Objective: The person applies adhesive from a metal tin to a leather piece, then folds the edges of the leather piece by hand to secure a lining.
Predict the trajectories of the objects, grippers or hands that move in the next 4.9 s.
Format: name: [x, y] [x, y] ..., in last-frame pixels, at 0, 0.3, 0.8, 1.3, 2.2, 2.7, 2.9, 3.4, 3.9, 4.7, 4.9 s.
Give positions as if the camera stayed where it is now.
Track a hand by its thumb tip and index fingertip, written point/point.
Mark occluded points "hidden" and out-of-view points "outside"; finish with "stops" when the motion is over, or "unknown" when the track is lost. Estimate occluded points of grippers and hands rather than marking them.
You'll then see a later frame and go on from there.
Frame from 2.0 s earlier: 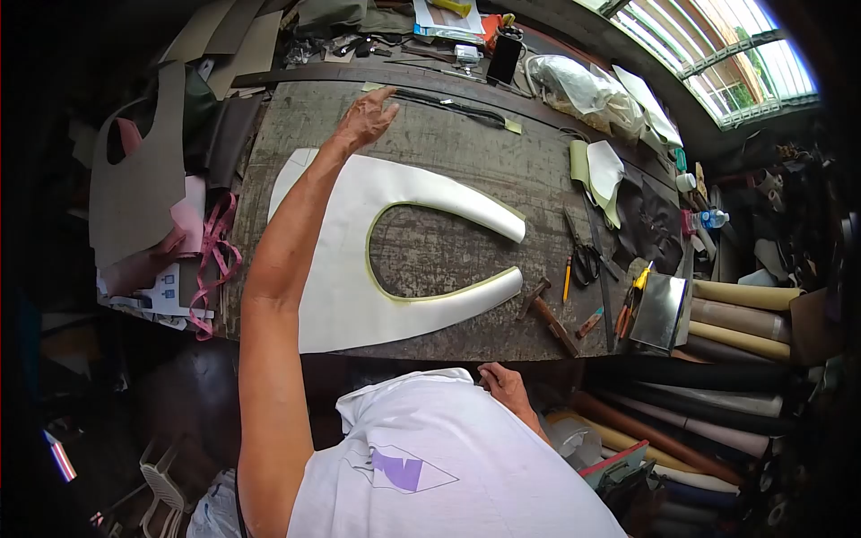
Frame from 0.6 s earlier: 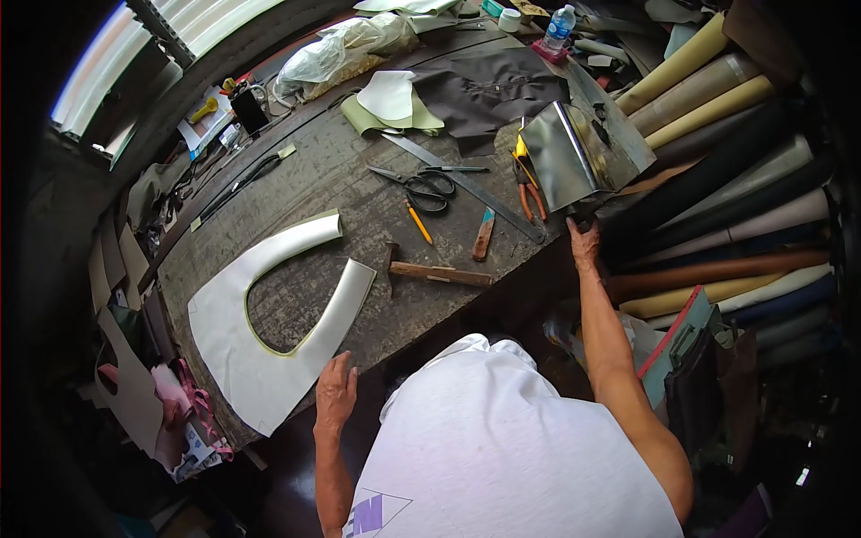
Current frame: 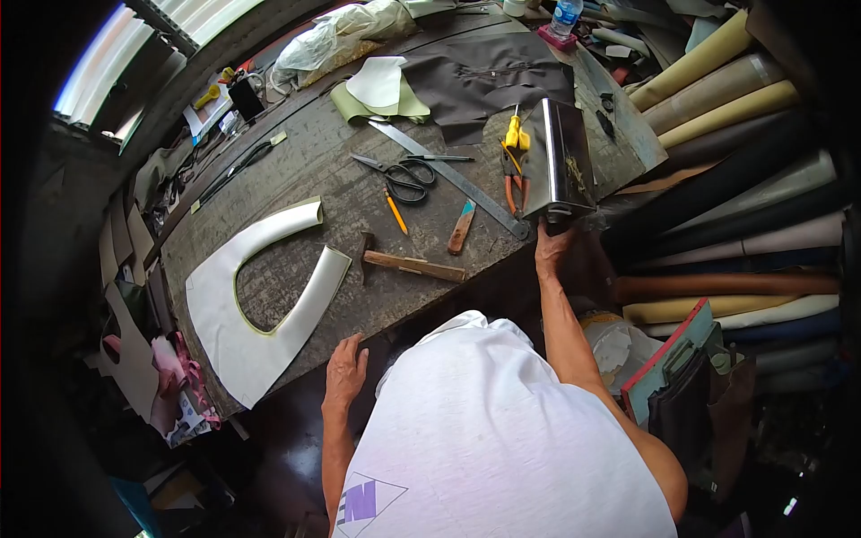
round metal tin cap: [556, 222] [565, 214] [560, 213] [577, 201] [574, 156] stops
left hand: [364, 353]/[359, 337] [354, 345]/[348, 328] [369, 333]/[366, 315] [377, 339]/[373, 321] [361, 345]/[355, 330] [365, 355]/[357, 341] [357, 360]/[349, 346] [256, 316]/[251, 303] [255, 250]/[250, 230] [196, 252]/[205, 250] [191, 252]/[202, 251]
right hand: [539, 217]/[566, 221] [548, 209]/[573, 212] [549, 215]/[573, 208] [562, 208]/[585, 188] [537, 231]/[555, 228] [539, 230]/[557, 229] [545, 236]/[559, 234] [504, 236]/[512, 236] [366, 344]/[372, 338] [221, 289]/[217, 277] [203, 271]/[198, 263]

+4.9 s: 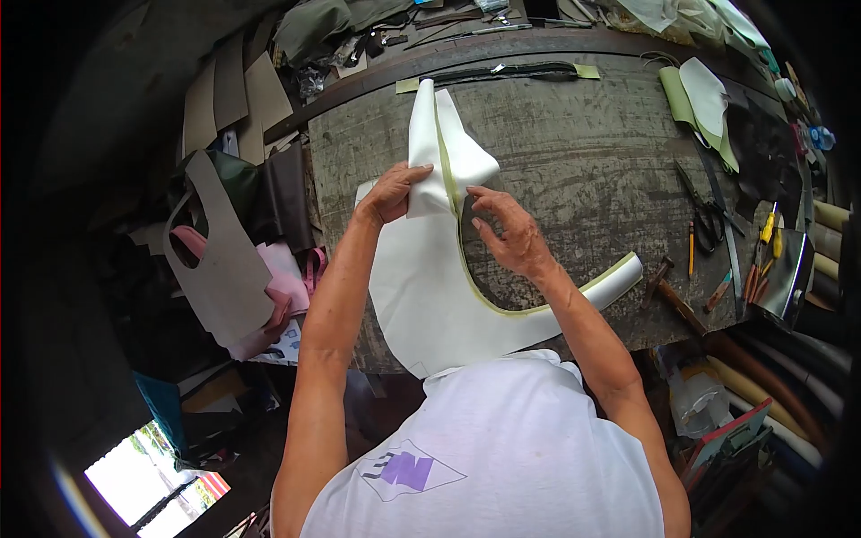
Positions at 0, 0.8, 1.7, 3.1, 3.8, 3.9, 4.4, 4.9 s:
white U-shaped leather piece with green lining: [424, 269] [428, 268] [429, 270] [422, 260] [406, 270] [410, 284] [420, 288] [425, 286]
left hand: [432, 166]/[443, 168] [447, 162]/[454, 168] [453, 163]/[454, 173] [463, 212]/[460, 201] [449, 203]/[444, 197] [454, 206]/[447, 201] [477, 213]/[467, 201] [442, 198]/[446, 190]
right hand: [481, 222]/[479, 207] [481, 214]/[470, 202] [481, 217]/[473, 202] [695, 377]/[702, 374] [745, 323]/[750, 326] [745, 322]/[751, 326] [748, 326]/[752, 327] [641, 305]/[644, 293]

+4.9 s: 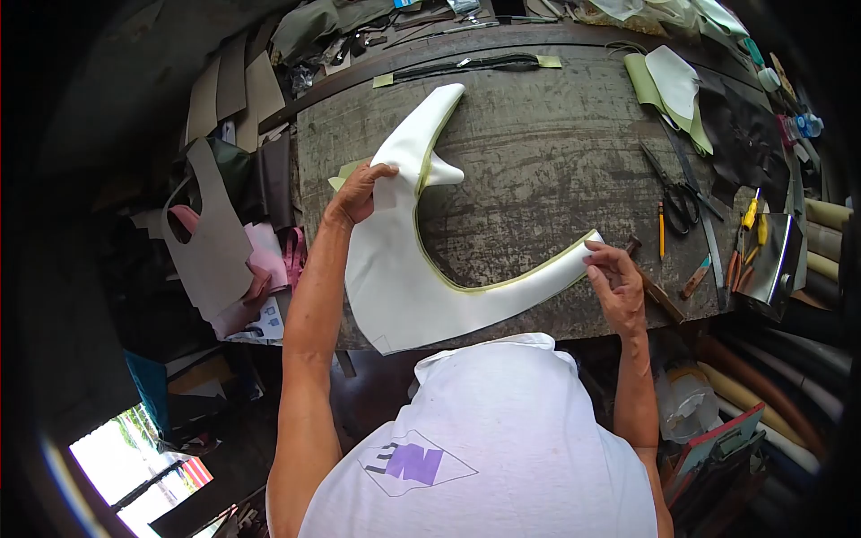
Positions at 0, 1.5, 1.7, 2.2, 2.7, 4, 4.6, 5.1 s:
white U-shaped leather piece with green lining: [390, 262] [378, 250] [378, 250] [380, 256] [387, 257] [404, 263] stops
left hand: [395, 170]/[401, 165] [385, 169]/[399, 170] [385, 169]/[398, 168] [393, 167]/[405, 165] [425, 164]/[427, 161] [373, 198]/[368, 182] [432, 319]/[418, 311] [464, 345]/[450, 337]
right hand: [591, 269]/[593, 257] [429, 203]/[424, 185] [424, 209]/[417, 195] [459, 224]/[458, 208] [580, 300]/[591, 289] [651, 360]/[660, 353] [730, 323]/[733, 322] [730, 316]/[734, 313]

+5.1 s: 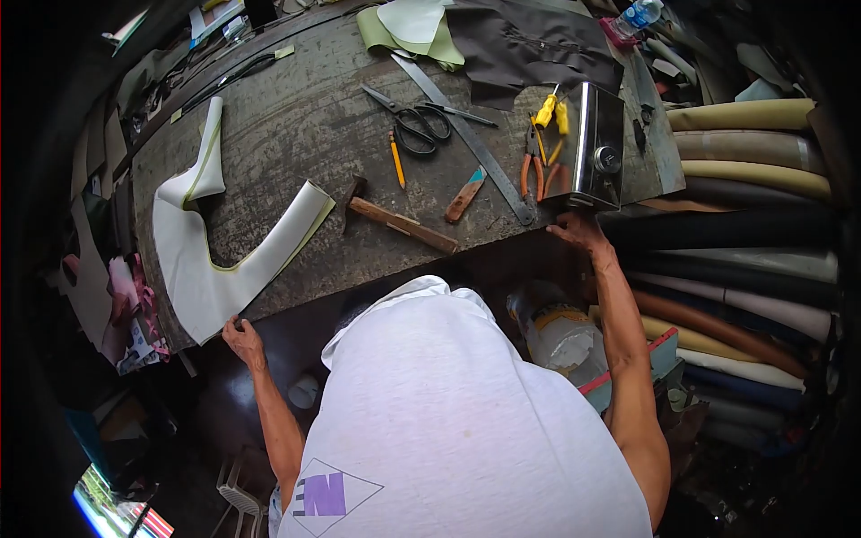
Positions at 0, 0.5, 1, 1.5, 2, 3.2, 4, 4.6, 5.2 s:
rectangular metal adhesive tin: [588, 147] [588, 147] [588, 147] [588, 147] [588, 147] [605, 145] [144, 458] outside hidden
round metal tin cap: [608, 159] [608, 159] [608, 159] [608, 159] [608, 159] [620, 160] [127, 401] [220, 434] [224, 435]
left hand: [243, 321]/[234, 316] [248, 310]/[240, 305] [247, 314]/[240, 309] [251, 314]/[246, 310] [254, 314]/[247, 310] [265, 300]/[259, 292] [178, 511]/[162, 491] outside unknown
right hand: [549, 231]/[558, 227] [548, 234]/[558, 231] [551, 238]/[564, 230] [554, 235]/[563, 227] [557, 239]/[563, 227] [584, 163]/[624, 132] [128, 410]/[119, 387] [222, 451]/[221, 433] [226, 450]/[227, 435]

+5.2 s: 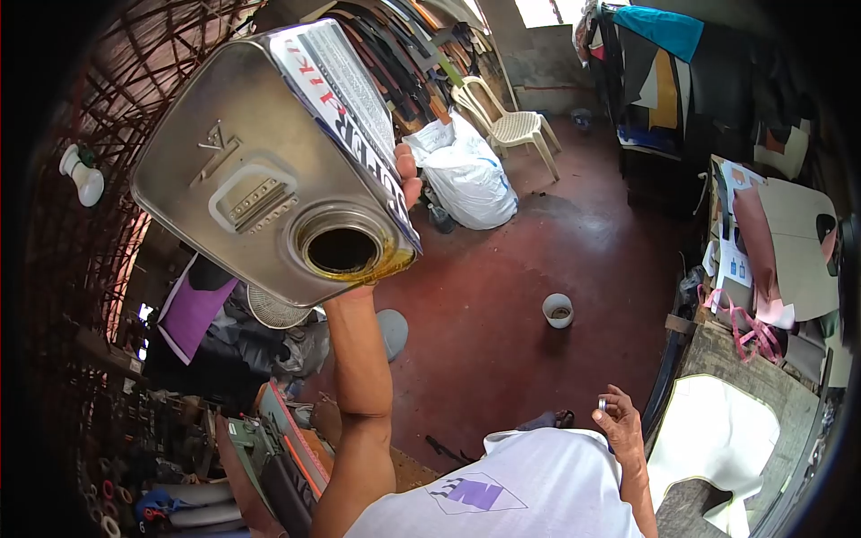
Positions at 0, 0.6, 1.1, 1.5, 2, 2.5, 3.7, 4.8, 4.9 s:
rectangular metal adhesive tin: [280, 161] [350, 135] [394, 126] [423, 131] [435, 141] [455, 140] [558, 188] outside outside
round metal tin cap: [604, 403] [604, 411] [602, 412] [600, 415] [595, 417] [564, 398] [561, 347] outside outside
left hand: [301, 175]/[370, 135] [356, 168]/[399, 152] [377, 140]/[443, 121] [352, 149]/[408, 128] [331, 152]/[382, 131] [334, 162]/[352, 143] [486, 171]/[505, 165] outside outside
right hand: [594, 413]/[602, 397] [590, 420]/[603, 404] [589, 420]/[604, 405] [585, 423]/[600, 405] [579, 428]/[595, 407] [548, 418]/[562, 380] [557, 364]/[569, 336] outside outside

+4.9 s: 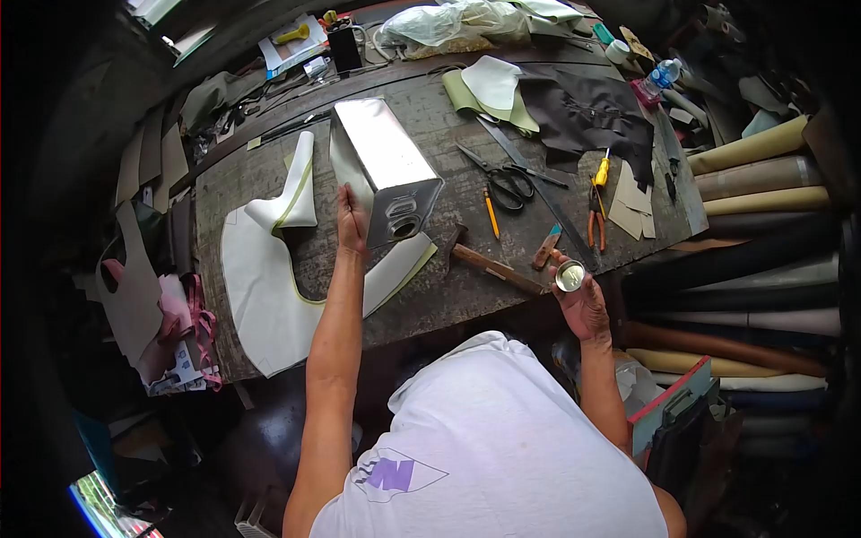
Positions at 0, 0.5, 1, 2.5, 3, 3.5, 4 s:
rectangular metal adhesive tin: [385, 171] [558, 176] [613, 200] [615, 215] stops
round metal tin cap: [570, 276] [624, 305] [605, 355] [530, 239] stops
left hand: [343, 187]/[360, 178] [512, 169]/[526, 173] [583, 179]/[588, 184] [284, 324]/[282, 317] [231, 287]/[219, 284] [245, 268]/[229, 260] [286, 203]/[282, 187]
right hand: [590, 277]/[565, 258] [642, 305]/[628, 286] [624, 353]/[614, 337] [535, 233]/[537, 210] [338, 254]/[331, 234] [308, 156]/[311, 122] [317, 209]/[324, 178]

